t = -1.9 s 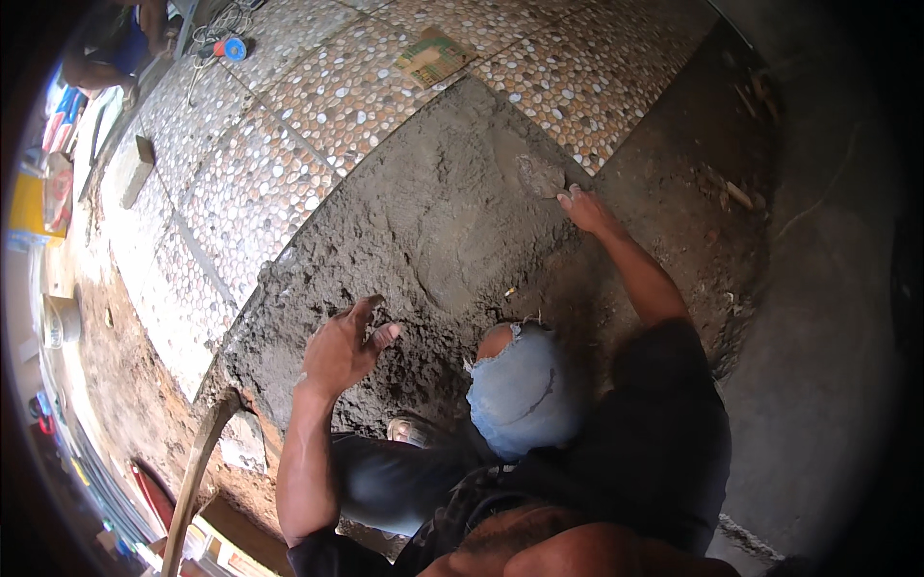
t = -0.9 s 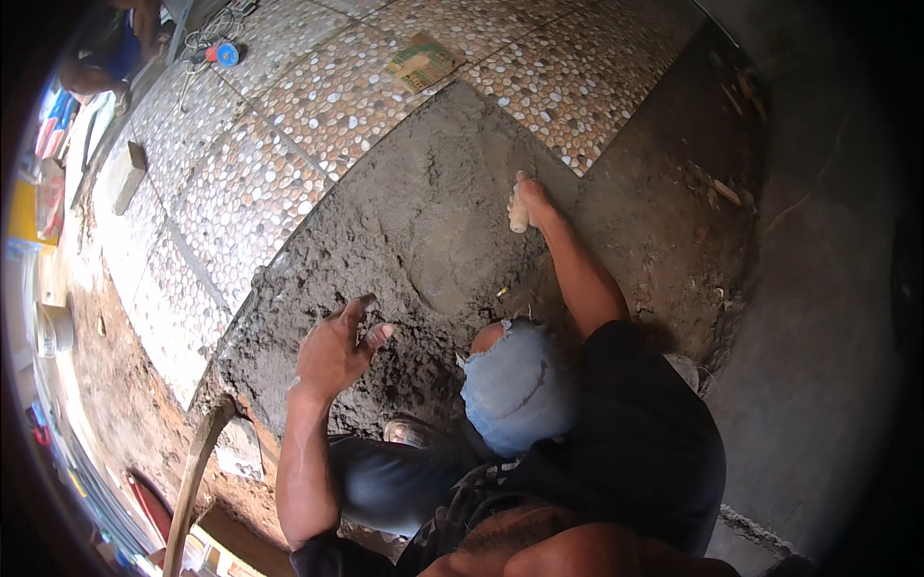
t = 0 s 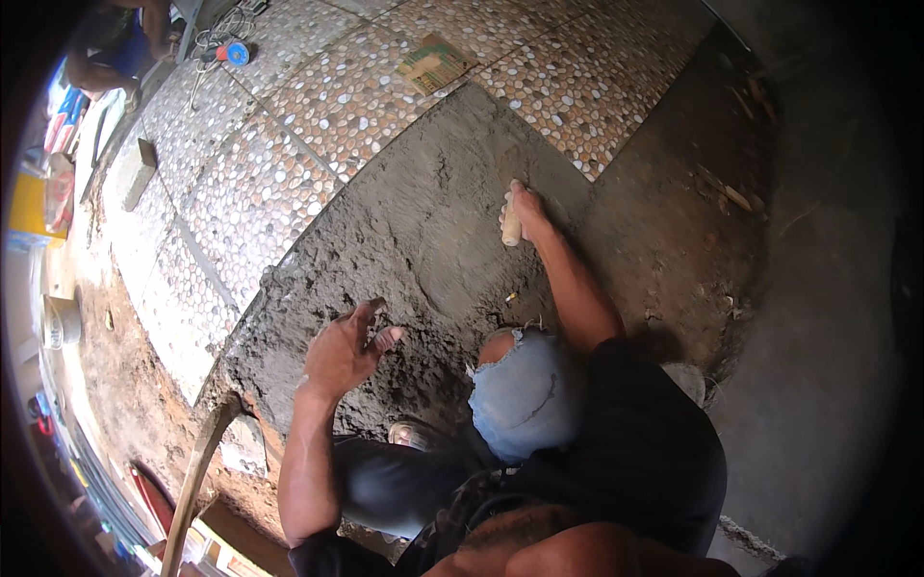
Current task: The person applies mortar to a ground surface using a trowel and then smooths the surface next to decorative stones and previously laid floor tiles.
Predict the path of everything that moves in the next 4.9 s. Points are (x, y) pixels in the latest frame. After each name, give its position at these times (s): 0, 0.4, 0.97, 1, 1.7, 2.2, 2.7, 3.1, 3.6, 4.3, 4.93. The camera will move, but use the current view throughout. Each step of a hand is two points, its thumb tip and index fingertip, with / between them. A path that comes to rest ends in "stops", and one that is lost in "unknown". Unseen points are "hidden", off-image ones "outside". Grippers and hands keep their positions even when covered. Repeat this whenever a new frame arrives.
wooden-handled mortar trowel: (513, 190) (519, 154) (543, 189) (544, 189) (530, 159) (548, 212) (573, 203) (546, 201) (570, 229) (489, 147) (507, 122)
right hand: (517, 182)/(509, 197) (510, 149)/(525, 146) (539, 179)/(548, 187) (538, 180)/(545, 190) (527, 151)/(538, 151) (551, 203)/(543, 215) (570, 198)/(582, 202) (541, 197)/(549, 201) (574, 216)/(566, 228) (487, 146)/(497, 146) (516, 124)/(524, 113)

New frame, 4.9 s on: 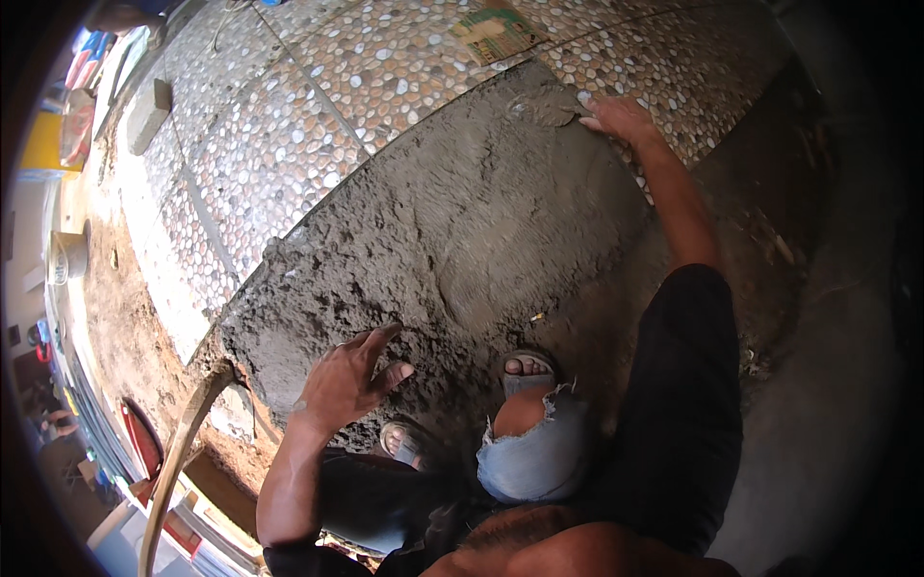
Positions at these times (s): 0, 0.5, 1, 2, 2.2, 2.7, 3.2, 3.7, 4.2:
wooden-handled mortar trowel: (575, 114) (527, 163) (551, 108) (483, 159) (450, 183) (410, 199) (422, 197) (482, 146) (451, 194)
left hand: (412, 368)/(397, 326) (414, 369)/(396, 325) (410, 371)/(391, 327) (427, 394)/(409, 336) (431, 395)/(415, 339) (434, 400)/(417, 345) (442, 406)/(427, 346) (427, 405)/(410, 348) (431, 402)/(415, 345)
right hand: (585, 118)/(595, 107) (539, 172)/(549, 152) (550, 110)/(564, 109) (482, 152)/(491, 169) (453, 176)/(468, 191) (406, 196)/(418, 216) (417, 192)/(426, 212) (482, 150)/(497, 141) (451, 184)/(463, 202)

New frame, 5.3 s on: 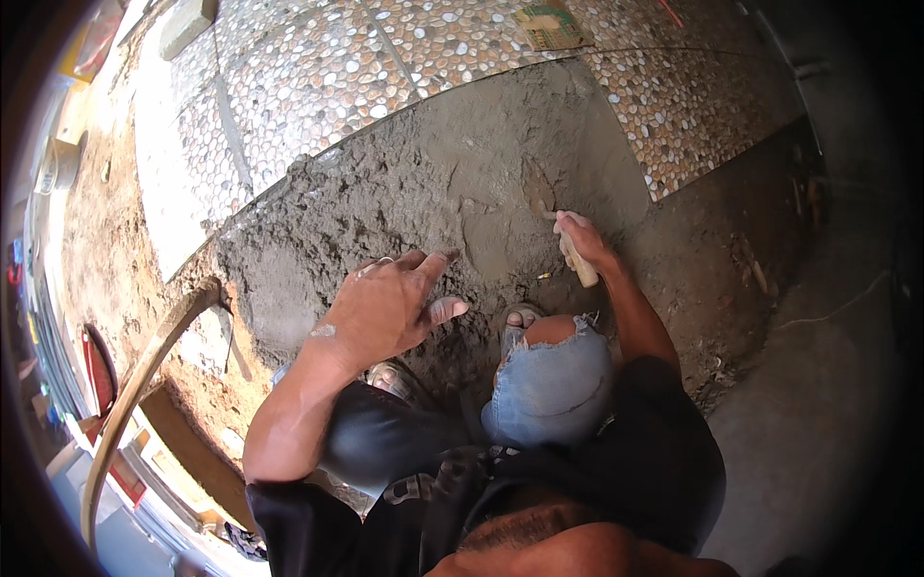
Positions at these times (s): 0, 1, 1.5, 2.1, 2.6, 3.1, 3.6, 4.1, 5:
wooden-handled mortar trowel: (553, 216) (568, 258) (544, 296) (549, 279) (533, 280) (504, 263) (517, 271) (598, 264) (575, 253)
right hand: (550, 223)/(547, 237) (567, 261)/(560, 277) (552, 317)/(560, 314) (544, 300)/(549, 301) (525, 307)/(536, 306) (502, 287)/(515, 287) (520, 294)/(533, 295) (602, 262)/(595, 273) (581, 249)/(573, 264)

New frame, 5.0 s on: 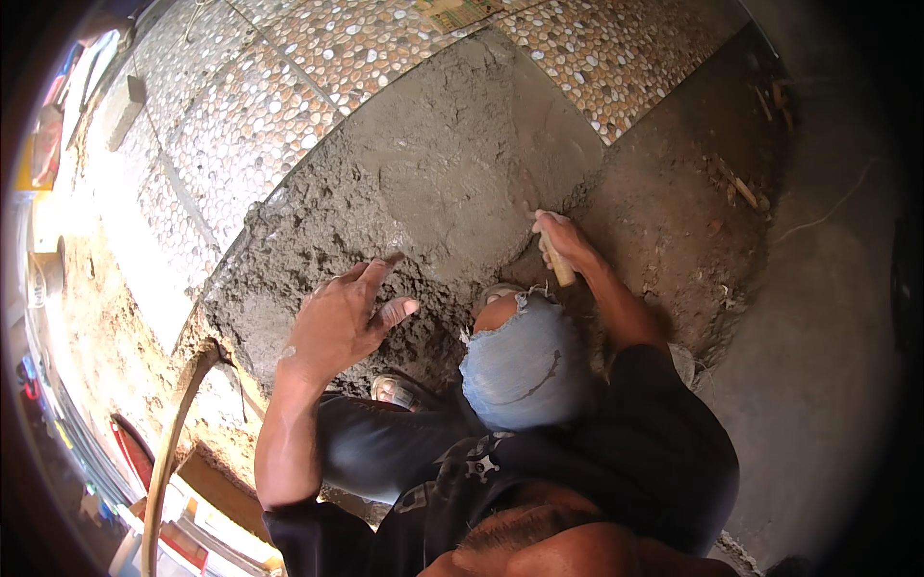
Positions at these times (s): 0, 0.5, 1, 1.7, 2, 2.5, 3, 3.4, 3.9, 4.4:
wooden-handled mortar trowel: (537, 219) (529, 178) (491, 210) (519, 129) (535, 108) (481, 84) (521, 74) (507, 73) (505, 65) (515, 61)
left hand: (414, 306)/(390, 261) (402, 293)/(376, 254) (413, 297)/(385, 254) (414, 283)/(388, 239) (409, 287)/(386, 251) (397, 298)/(375, 262) (410, 291)/(386, 255) stops
right hand: (541, 214)/(539, 231) (538, 189)/(548, 176) (494, 204)/(503, 220) (512, 129)/(518, 126) (525, 106)/(528, 115) (480, 77)/(482, 94) (522, 70)/(529, 83) (506, 68)/(516, 74) (503, 61)/(516, 67) (514, 55)/(526, 60)

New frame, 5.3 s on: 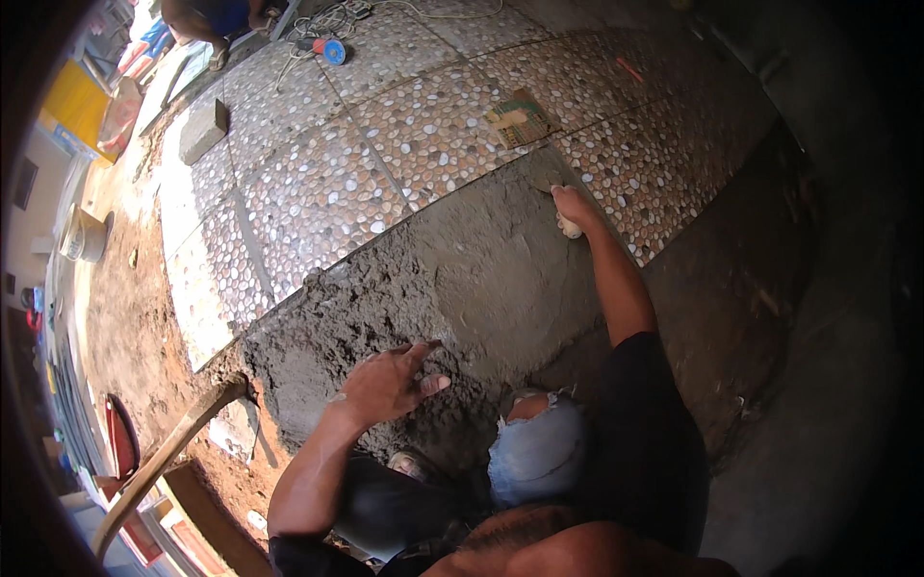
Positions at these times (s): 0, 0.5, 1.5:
wooden-handled mortar trowel: (556, 192) (565, 193) (571, 205)
right hand: (556, 186)/(560, 196) (565, 188)/(572, 189) (570, 199)/(571, 210)

